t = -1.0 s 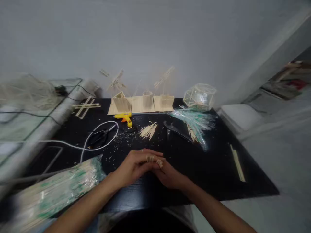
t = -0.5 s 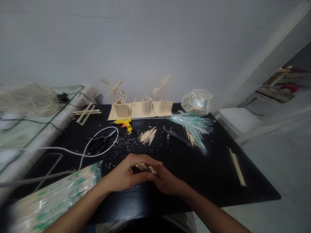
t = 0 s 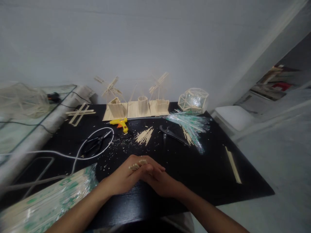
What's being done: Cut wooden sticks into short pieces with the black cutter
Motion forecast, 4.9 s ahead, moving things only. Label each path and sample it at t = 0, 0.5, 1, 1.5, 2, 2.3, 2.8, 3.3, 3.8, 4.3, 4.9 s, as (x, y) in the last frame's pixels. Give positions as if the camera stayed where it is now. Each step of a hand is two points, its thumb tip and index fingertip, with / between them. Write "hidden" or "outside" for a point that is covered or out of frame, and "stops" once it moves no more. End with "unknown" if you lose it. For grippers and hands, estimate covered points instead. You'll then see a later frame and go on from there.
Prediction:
bundle of long wooden sticks: (138, 165) (97, 141) (103, 154) (114, 157) (127, 164) (145, 165) (137, 162) (143, 160) (136, 160) stops
clear and green plastic wrappers: hidden (156, 155) (188, 124) hidden hidden hidden hidden hidden hidden hidden hidden
black cutter: (172, 134) (172, 134) (172, 134) (172, 134) (172, 134) (172, 134) (172, 134) (173, 132) (166, 127) (133, 145) (135, 136)
left hand: (152, 164)/(163, 172) (85, 119)/(96, 133) (106, 133)/(100, 152) (126, 148)/(112, 168) (131, 152)/(127, 166) (114, 140)/(112, 142) (138, 171)/(140, 165) (141, 169)/(142, 164) (144, 150)/(142, 153) (137, 150)/(138, 127) (138, 143)/(142, 144)
right hand: (139, 175)/(132, 167) (164, 163)/(165, 173) (188, 127)/(192, 121) (159, 154)/(159, 142) (140, 174)/(142, 178) (152, 170)/(154, 169) (148, 165)/(148, 167) (165, 143)/(166, 140) (165, 135)/(171, 135) (139, 155)/(144, 158) (147, 143)/(147, 137)

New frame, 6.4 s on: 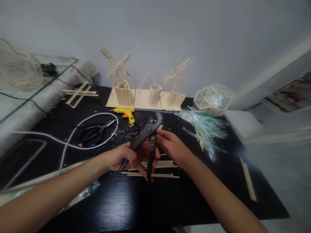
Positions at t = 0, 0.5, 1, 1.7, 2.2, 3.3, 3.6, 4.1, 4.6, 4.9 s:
black cutter: (148, 137) (148, 147) (149, 136) (141, 129) (138, 118) (130, 120) (137, 127) (147, 140) (152, 145) (153, 145)
single wooden stick: (157, 155) (157, 155) (157, 155) (157, 155) (157, 155) (153, 142) (160, 168) (174, 160) (180, 164) (180, 163)
left hand: (133, 170)/(157, 158) (127, 177)/(157, 175) (143, 154)/(150, 146) (142, 149)/(151, 140) (143, 138)/(148, 128) (136, 130)/(133, 137) (142, 137)/(137, 142) (146, 146)/(144, 142) (148, 151)/(149, 143) (147, 152)/(147, 147)
right hand: (152, 135)/(148, 137) (146, 148)/(149, 147) (178, 127)/(177, 130) (158, 143)/(157, 148) (193, 125)/(193, 127) (172, 136)/(172, 135) (179, 140)/(177, 142) (164, 143)/(160, 147) (166, 144)/(167, 151) (167, 144)/(168, 152)

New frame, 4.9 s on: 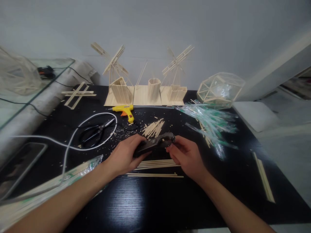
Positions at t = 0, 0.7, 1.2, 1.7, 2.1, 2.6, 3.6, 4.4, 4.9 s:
black cutter: (153, 144) (151, 143) (151, 143) (151, 143) (144, 140) (149, 140) stops
single wooden stick: (180, 164) (180, 163) (179, 164) (179, 164) (178, 162) (179, 165) (183, 150) (179, 149) (178, 150)
left hand: (147, 151)/(147, 146) (149, 151)/(141, 153) (149, 150)/(139, 154) (150, 150)/(138, 156) (147, 145)/(135, 152) (149, 147)/(140, 141) stops
right hand: (167, 143)/(169, 151) (164, 141)/(167, 150) (162, 143)/(165, 149) (162, 143)/(165, 150) (166, 140)/(162, 144) (165, 139)/(163, 142) (165, 148)/(160, 139) (165, 145)/(161, 138) (164, 146)/(160, 138)

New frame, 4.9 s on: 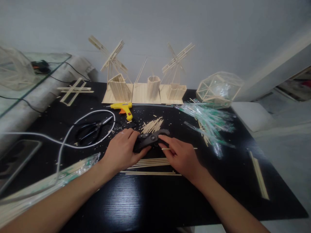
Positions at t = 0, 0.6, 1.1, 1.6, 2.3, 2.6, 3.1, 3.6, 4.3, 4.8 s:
black cutter: (149, 139) (146, 137) (145, 132) (150, 139) (150, 139) (149, 139) (148, 139) (149, 140) (148, 138) (134, 120)
single wooden stick: (177, 148) (191, 129) (168, 135) (178, 159) (180, 163) (180, 162) (180, 162) (178, 162) (175, 161) (147, 137)
left hand: (148, 145)/(140, 139) (147, 143)/(138, 136) (146, 141)/(141, 128) (148, 146)/(142, 137) (148, 146)/(140, 140) (147, 146)/(139, 142) (147, 146)/(138, 143) (146, 146)/(139, 142) (146, 145)/(139, 145) (140, 132)/(139, 141)
right hand: (163, 144)/(159, 136) (185, 128)/(183, 124) (171, 137)/(163, 136) (166, 139)/(169, 151) (164, 139)/(167, 152) (164, 140)/(166, 153) (162, 141)/(164, 151) (163, 140)/(163, 152) (164, 139)/(158, 141) (172, 130)/(175, 133)

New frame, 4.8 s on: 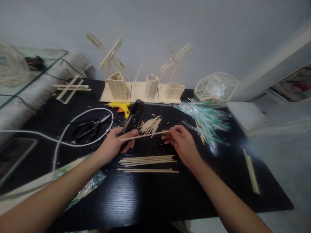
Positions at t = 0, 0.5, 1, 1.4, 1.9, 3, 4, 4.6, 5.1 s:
black cutter: (133, 118) (119, 113) (140, 128) (146, 138) stops
single wooden stick: (145, 135) (146, 135) (153, 148) stops
single wooden stick: hidden hidden hidden (150, 159) (147, 152) (174, 156) (175, 158) (174, 159) (174, 161)
left hand: (139, 130)/(138, 139) (131, 129)/(129, 128) (138, 141)/(138, 141) (138, 146)/(140, 144) (139, 145)/(140, 142) (144, 145)/(143, 135) (145, 146)/(138, 146) stops
right hand: (170, 128)/(173, 131) (163, 138)/(166, 140) (164, 160)/(161, 160) (163, 161)/(162, 162) (162, 150)/(162, 152) (162, 137)/(161, 141) (161, 138)/(164, 149) (160, 138)/(160, 145) (160, 137)/(159, 143)

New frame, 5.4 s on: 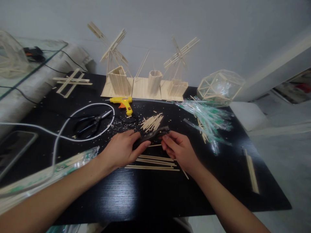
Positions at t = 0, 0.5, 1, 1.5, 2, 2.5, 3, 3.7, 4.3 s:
black cutter: (149, 136) (149, 136) (145, 128) (140, 124) (149, 135) stops
left hand: (148, 142)/(137, 145) (148, 142)/(136, 146) (145, 133)/(133, 145) (138, 123)/(139, 146) (148, 142)/(140, 137) stops
right hand: (162, 135)/(160, 140) (162, 135)/(159, 139) (165, 133)/(159, 137) (165, 132)/(159, 136) (164, 134)/(166, 145) stops

